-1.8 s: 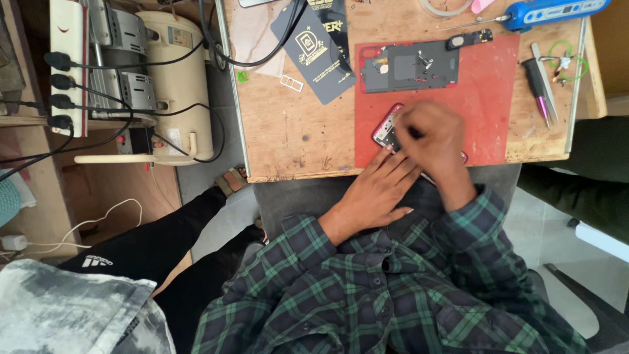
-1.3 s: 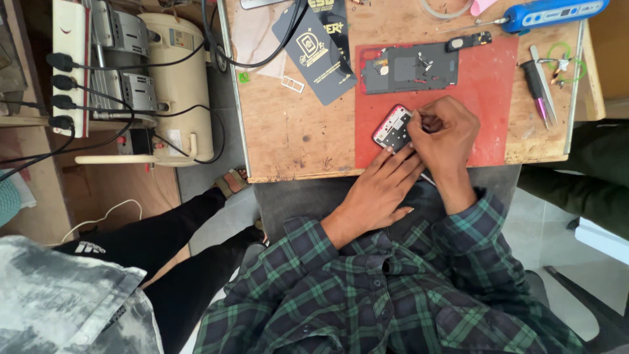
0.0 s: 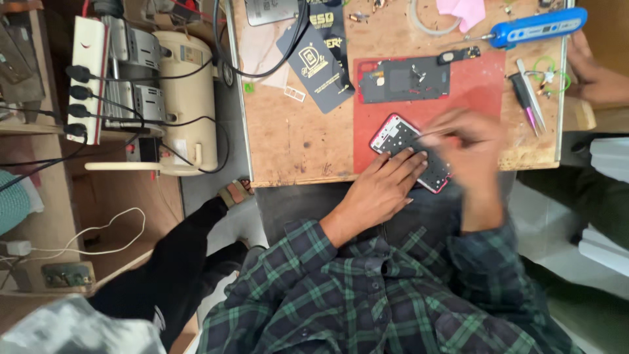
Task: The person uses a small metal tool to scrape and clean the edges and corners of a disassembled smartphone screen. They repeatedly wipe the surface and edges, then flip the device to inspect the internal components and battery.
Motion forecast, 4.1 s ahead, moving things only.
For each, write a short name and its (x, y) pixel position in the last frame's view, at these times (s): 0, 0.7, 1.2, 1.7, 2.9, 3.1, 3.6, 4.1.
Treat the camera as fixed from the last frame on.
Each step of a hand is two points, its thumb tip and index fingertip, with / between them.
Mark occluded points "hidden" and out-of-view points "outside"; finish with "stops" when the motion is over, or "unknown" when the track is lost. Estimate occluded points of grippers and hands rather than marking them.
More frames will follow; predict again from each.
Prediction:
red-edged smartphone body: (412, 152) (492, 275) (408, 136) (404, 135) stops
small metal scraping blade: (418, 137) (455, 120) (479, 109) (369, 140) (361, 141) (365, 143) hidden hidden
left hand: (409, 200)/(424, 158) (519, 289)/(533, 266) (425, 160)/(409, 113) (379, 177)/(356, 132) (376, 171)/(356, 135) stops
right hand: (428, 133)/(433, 131) (622, 125)/(610, 130) (488, 124)/(490, 121) (376, 142)/(376, 134) (365, 147)/(366, 140) (366, 146)/(367, 139) (382, 133)/(388, 141) (411, 119)/(418, 120)

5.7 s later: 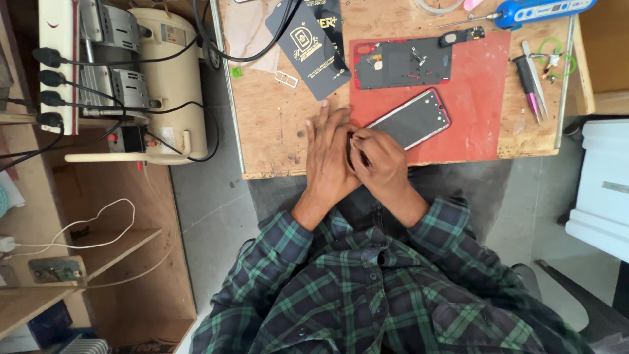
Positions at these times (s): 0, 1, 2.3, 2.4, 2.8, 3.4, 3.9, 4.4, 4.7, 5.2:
small metal scraping blade: (351, 136) (467, 110) hidden hidden hidden (369, 127) (349, 136) (353, 144) (353, 130) hidden
left hand: (371, 158)/(353, 126) outside (375, 171)/(333, 115) (373, 168)/(333, 113) (371, 171)/(327, 117) (373, 173)/(326, 111) (369, 169)/(325, 111) (366, 168)/(328, 112) stops
right hand: (360, 135)/(367, 136) (475, 104)/(483, 104) (390, 141)/(389, 132) (376, 152)/(376, 147) (371, 150)/(373, 148) (375, 128)/(378, 122) (359, 139)/(363, 137) (360, 143)/(358, 141) (361, 132)/(369, 132) (378, 118)/(386, 123)

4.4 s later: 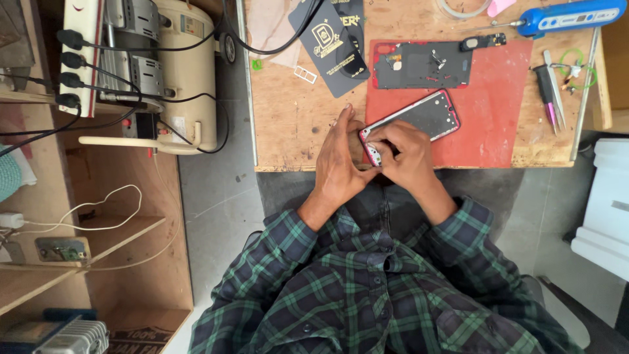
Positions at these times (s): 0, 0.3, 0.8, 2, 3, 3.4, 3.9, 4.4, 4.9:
small metal scraping blade: (367, 142) (367, 127) hidden hidden (448, 95) (445, 99) (441, 104) (437, 109) (381, 133)
left hand: (378, 166)/(346, 108) (382, 168)/(346, 109) (380, 167)/(349, 110) (380, 168)/(353, 113) (381, 171)/(355, 116) (381, 171)/(356, 116) (380, 168)/(355, 116) (387, 171)/(362, 116) (387, 168)/(364, 116)
right hand: (374, 141)/(372, 139) (376, 131)/(384, 130) (393, 118)/(401, 123) (384, 123)/(389, 129) (439, 100)/(444, 110) (431, 109)/(435, 114) (398, 131)/(403, 128) (446, 109)/(451, 109) (402, 129)/(405, 130)

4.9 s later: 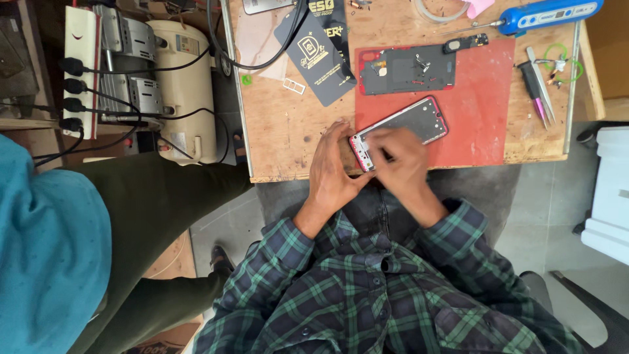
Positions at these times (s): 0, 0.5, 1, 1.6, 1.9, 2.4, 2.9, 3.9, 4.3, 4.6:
red-edged smartphone body: (399, 134) (398, 134) (398, 133) (398, 134) (389, 129) (401, 176) (353, 125) (413, 158) stops
small metal scraping blade: (365, 139) (437, 100) (437, 95) hidden hidden hidden (433, 97) (447, 104) (373, 161) (377, 152)
left hand: (373, 172)/(345, 123) (372, 172)/(345, 127) (372, 171)/(350, 131) (373, 165)/(346, 124) (381, 165)/(361, 116) (377, 218)/(318, 165) (391, 175)/(334, 125) (375, 162)/(364, 154) (373, 161)/(370, 157) (371, 160)/(371, 157)
right hand: (384, 133)/(387, 134) (443, 101)/(447, 101) (439, 96)/(445, 97) (363, 140)/(360, 133) (437, 102)/(443, 102) (502, 78)/(504, 82) (429, 120)/(431, 100) (438, 117)/(447, 87) (381, 158)/(376, 149) (383, 149)/(383, 146)

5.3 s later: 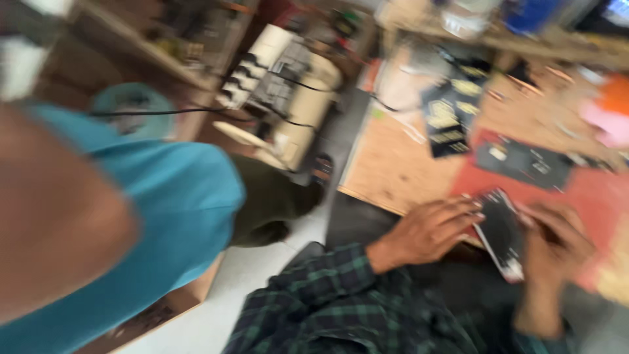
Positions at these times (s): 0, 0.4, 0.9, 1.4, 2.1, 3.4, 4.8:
small metal scraping blade: (466, 211) (472, 205) (474, 206) (466, 210) (467, 212) (479, 212) (483, 214)
left hand: (466, 242)/(484, 216) (462, 281)/(486, 252) (463, 289)/(485, 254) (461, 293)/(483, 257) (458, 292)/(486, 258) stops
right hand: (527, 219)/(528, 216) (481, 209)/(482, 205) (475, 209)/(479, 206) (475, 215)/(475, 211) (480, 215)/(480, 211) (477, 217)/(483, 215) (482, 216)/(488, 215)

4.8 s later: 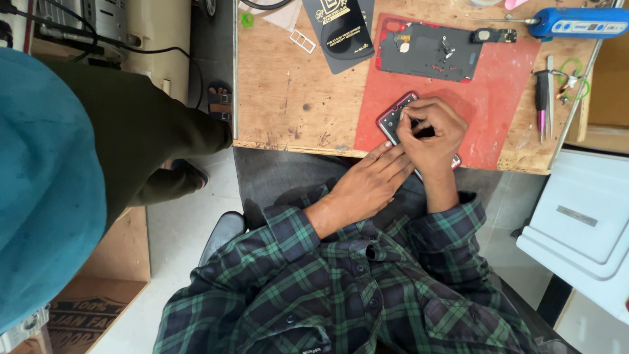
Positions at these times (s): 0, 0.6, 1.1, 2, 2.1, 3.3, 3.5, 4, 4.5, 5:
small metal scraping blade: (402, 112) (396, 116) (393, 118) (407, 98) (408, 101) (411, 96) (415, 97) (412, 102) (412, 98) (420, 101)
right hand: (401, 115)/(407, 113) (401, 116)/(405, 115) (398, 116)/(402, 112) (408, 101)/(413, 100) (410, 101)/(416, 100) (426, 105)/(417, 97) (424, 98)/(424, 93) (419, 98)/(423, 98) (419, 94)/(424, 94) (421, 99)/(427, 99)

